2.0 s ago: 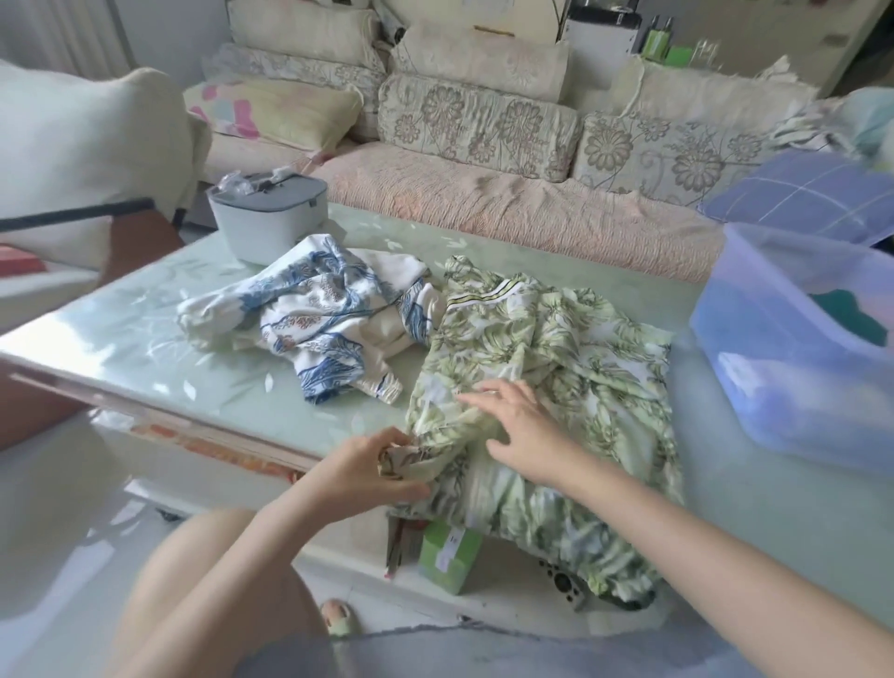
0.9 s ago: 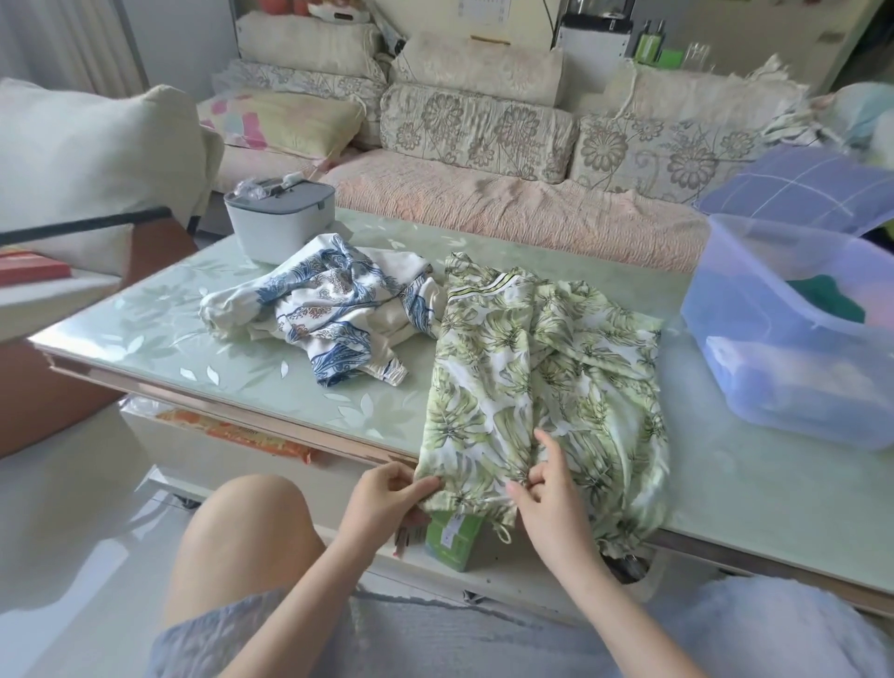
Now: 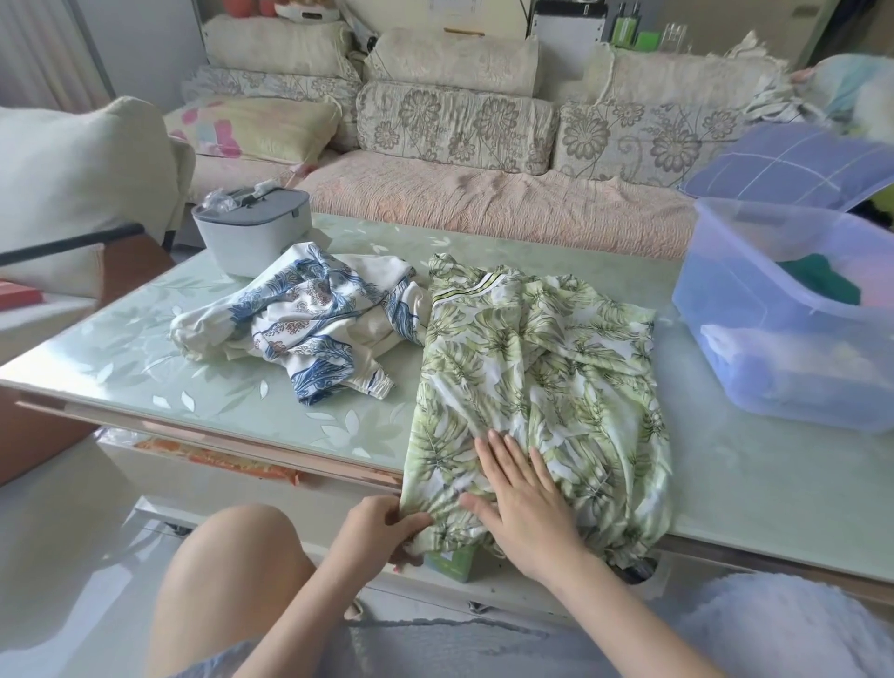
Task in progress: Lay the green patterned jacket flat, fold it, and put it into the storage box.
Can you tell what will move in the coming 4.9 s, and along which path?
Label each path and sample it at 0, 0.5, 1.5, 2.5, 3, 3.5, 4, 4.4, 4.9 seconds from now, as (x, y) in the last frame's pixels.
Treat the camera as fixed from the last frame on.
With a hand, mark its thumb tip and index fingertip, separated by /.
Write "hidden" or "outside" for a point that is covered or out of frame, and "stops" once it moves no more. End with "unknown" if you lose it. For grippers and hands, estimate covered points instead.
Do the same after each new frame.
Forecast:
green leaf-patterned jacket: (539, 403) (535, 399) (528, 378) (535, 334) (522, 345) (519, 343) (505, 355) (509, 351) (501, 360)
left hand: (428, 516)/(410, 535) (418, 407)/(403, 391) (475, 418)/(465, 378) (672, 327)/(633, 306) (599, 289)/(595, 296) (496, 274)/(480, 260) (533, 326)/(537, 303) (541, 338)/(546, 314) (521, 346)/(523, 316)
right hand: (463, 494)/(481, 429) (481, 392)/(481, 365) (481, 402)/(488, 367) (636, 411)/(675, 425) unknown

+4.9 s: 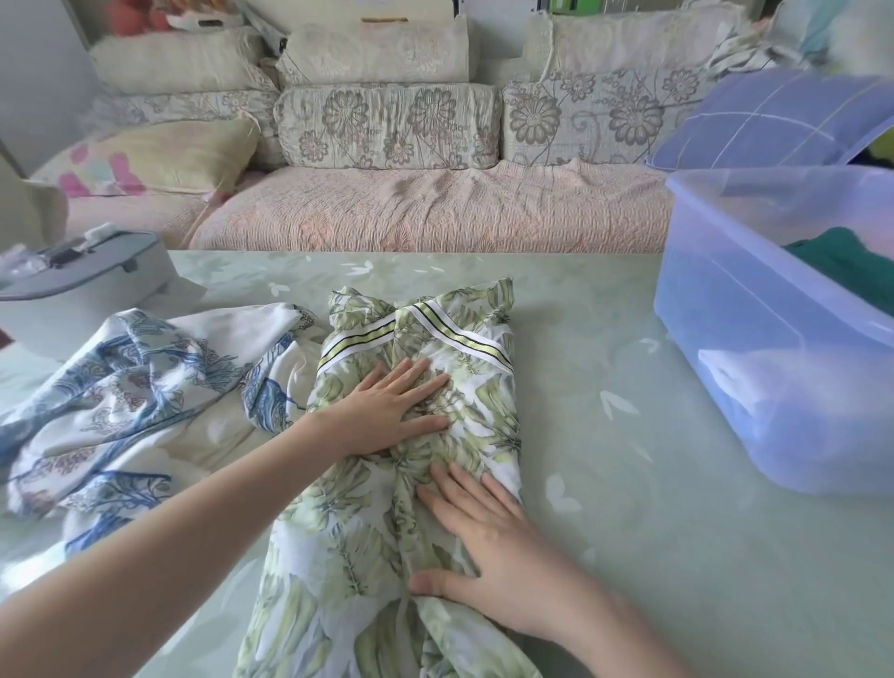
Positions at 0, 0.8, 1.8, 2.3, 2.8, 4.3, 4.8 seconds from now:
green leaf-patterned jacket: (401, 468) (401, 534) (352, 611) (364, 594) (366, 578) (384, 589) (382, 576)
left hand: (445, 422)/(452, 370) (400, 620)/(438, 575) outside outside outside outside/(295, 670) outside/(311, 619)
right hand: (404, 579)/(413, 471) (518, 579)/(501, 573) outside outside outside outside outside/(447, 633)

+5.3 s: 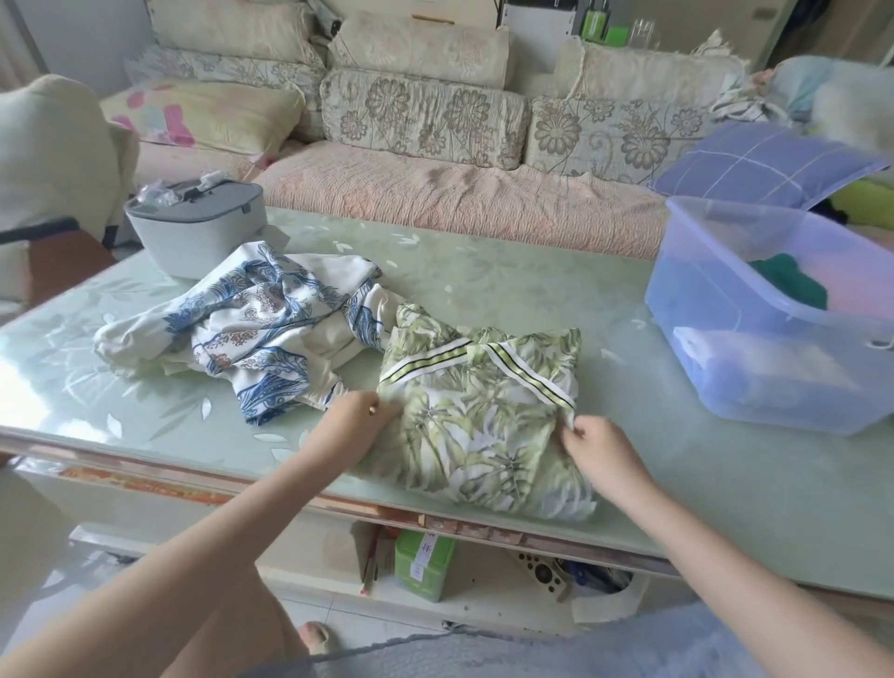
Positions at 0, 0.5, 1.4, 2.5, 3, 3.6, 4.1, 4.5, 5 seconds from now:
green leaf-patterned jacket: (478, 419) (481, 411) (485, 407) (486, 421) (488, 425) (513, 454) (692, 305) (885, 250) (831, 339)
left hand: (401, 400)/(376, 425) (423, 478)/(436, 411) (417, 356)/(407, 373) (418, 384)/(414, 369) (437, 391)/(433, 352) (456, 430)/(467, 402) (611, 299)/(615, 246) (801, 232)/(775, 201) (762, 323)/(748, 322)
right hand: (556, 426)/(571, 449) (526, 529)/(525, 430) (569, 393)/(569, 401) (560, 405)/(580, 383) (548, 437)/(584, 377) (579, 477)/(575, 408) (776, 318)/(744, 247) outside (884, 361)/(836, 326)

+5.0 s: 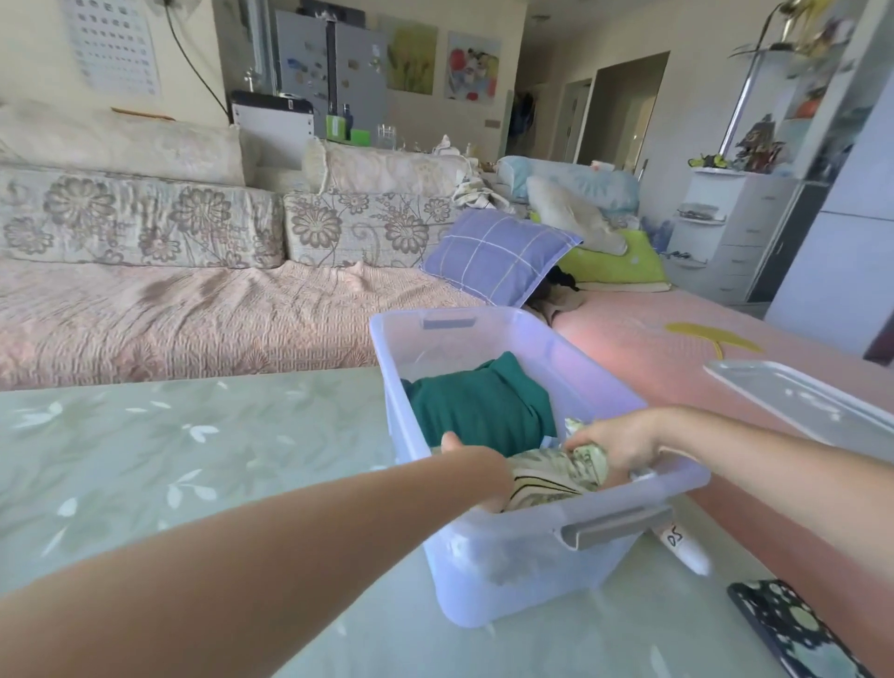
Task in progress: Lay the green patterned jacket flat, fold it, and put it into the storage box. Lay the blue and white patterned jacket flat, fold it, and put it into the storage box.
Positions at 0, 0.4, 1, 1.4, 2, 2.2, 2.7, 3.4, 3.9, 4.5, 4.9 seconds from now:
green leaf-patterned jacket: (552, 478) (540, 482) (534, 489) (530, 490) (518, 468) stops
left hand: (478, 481)/(472, 469) (485, 489)/(480, 459) (465, 490)/(465, 486) (465, 497)/(467, 473) (413, 406)/(390, 355) (133, 482)/(132, 419) outside outside outside outside outside
right hand: (607, 484)/(562, 439) (586, 484)/(546, 445) (594, 505)/(549, 452) (592, 512)/(550, 455) (474, 462)/(461, 380) (241, 509)/(248, 398) outside outside (150, 589)/(139, 577) outside (39, 637)/(72, 638)

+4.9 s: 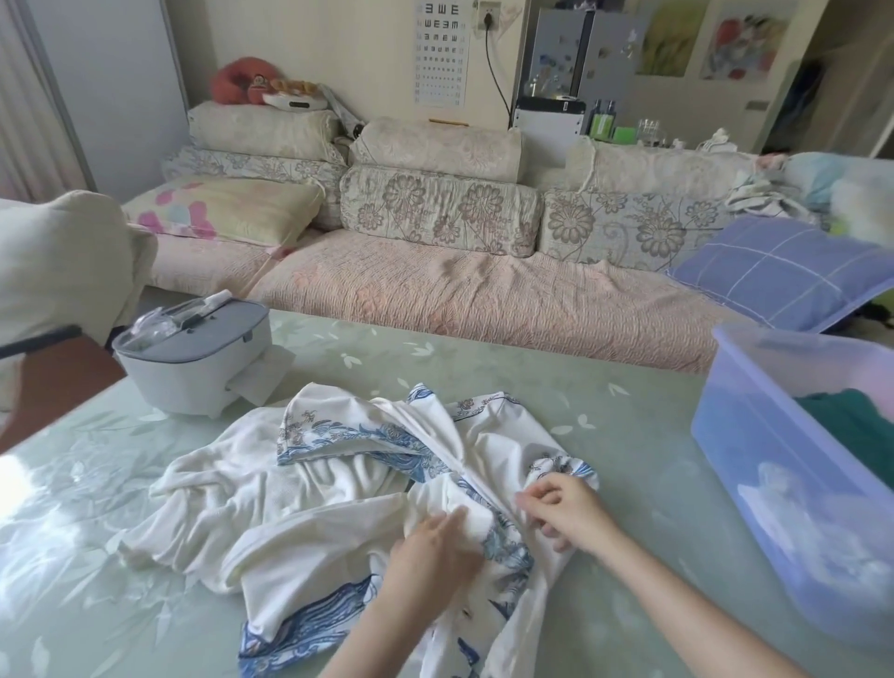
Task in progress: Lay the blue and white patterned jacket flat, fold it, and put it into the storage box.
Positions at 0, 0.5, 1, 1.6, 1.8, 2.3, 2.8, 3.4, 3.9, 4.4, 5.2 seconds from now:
blue and white patterned jacket: (426, 517) (442, 522) (493, 511) (519, 504) (518, 501) (535, 512) (533, 516) (548, 511) (556, 495) (565, 529) (543, 508)
left hand: (480, 557)/(469, 511) (494, 540)/(493, 548) (476, 463)/(469, 409) (476, 527)/(448, 521) (470, 443)/(469, 460) (359, 398)/(371, 402) (526, 502)/(505, 463) (455, 442)/(460, 428) (532, 500)/(521, 462) (464, 521)/(480, 500) (584, 666)/(569, 612)
right hand: (510, 496)/(525, 505) (550, 487)/(576, 501) (603, 517)/(634, 471) (599, 431)/(563, 410) (537, 496)/(528, 492) (672, 502)/(658, 511) (581, 492)/(571, 466) (642, 445)/(647, 439) (609, 579)/(572, 550) (710, 568)/(721, 586) (400, 493)/(368, 436)

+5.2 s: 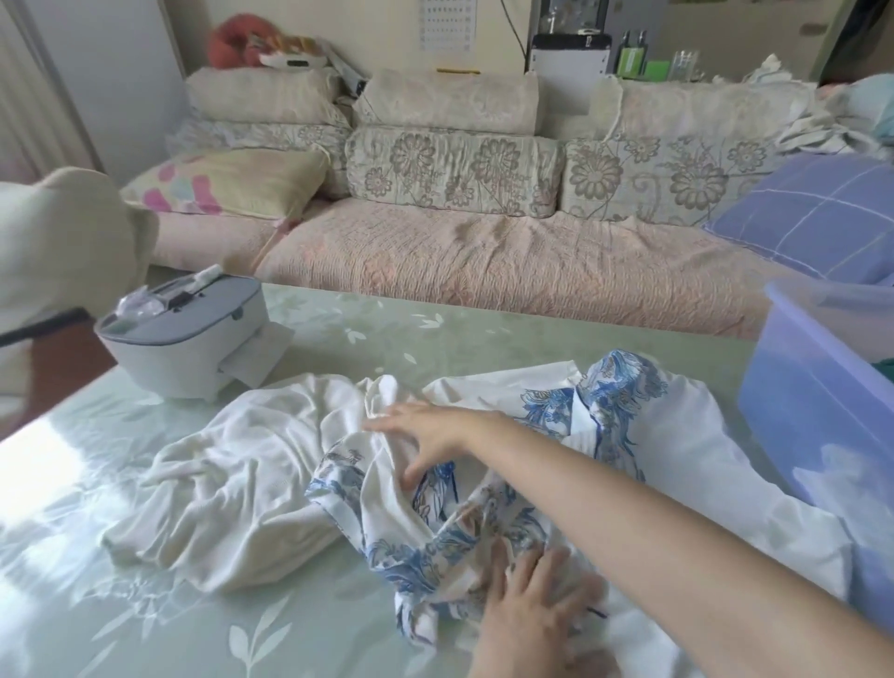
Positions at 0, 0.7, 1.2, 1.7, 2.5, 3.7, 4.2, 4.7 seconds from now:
blue and white patterned jacket: (559, 503) (568, 496) (577, 525) (574, 528) (587, 537) (629, 559) (563, 590) (571, 590)
left hand: (607, 677)/(590, 613) (434, 475)/(465, 468) (569, 533)/(523, 468) (478, 430)/(488, 399) (521, 495)/(547, 472) (536, 522)/(532, 541) (402, 527)/(359, 477) (318, 591)/(373, 512)
right hand: (401, 482)/(366, 419) (633, 434)/(625, 427) (624, 494)/(620, 444) (643, 547)/(645, 560) (676, 477)/(680, 476) (716, 664)/(687, 579) (689, 634)/(698, 619) outside/(772, 673)

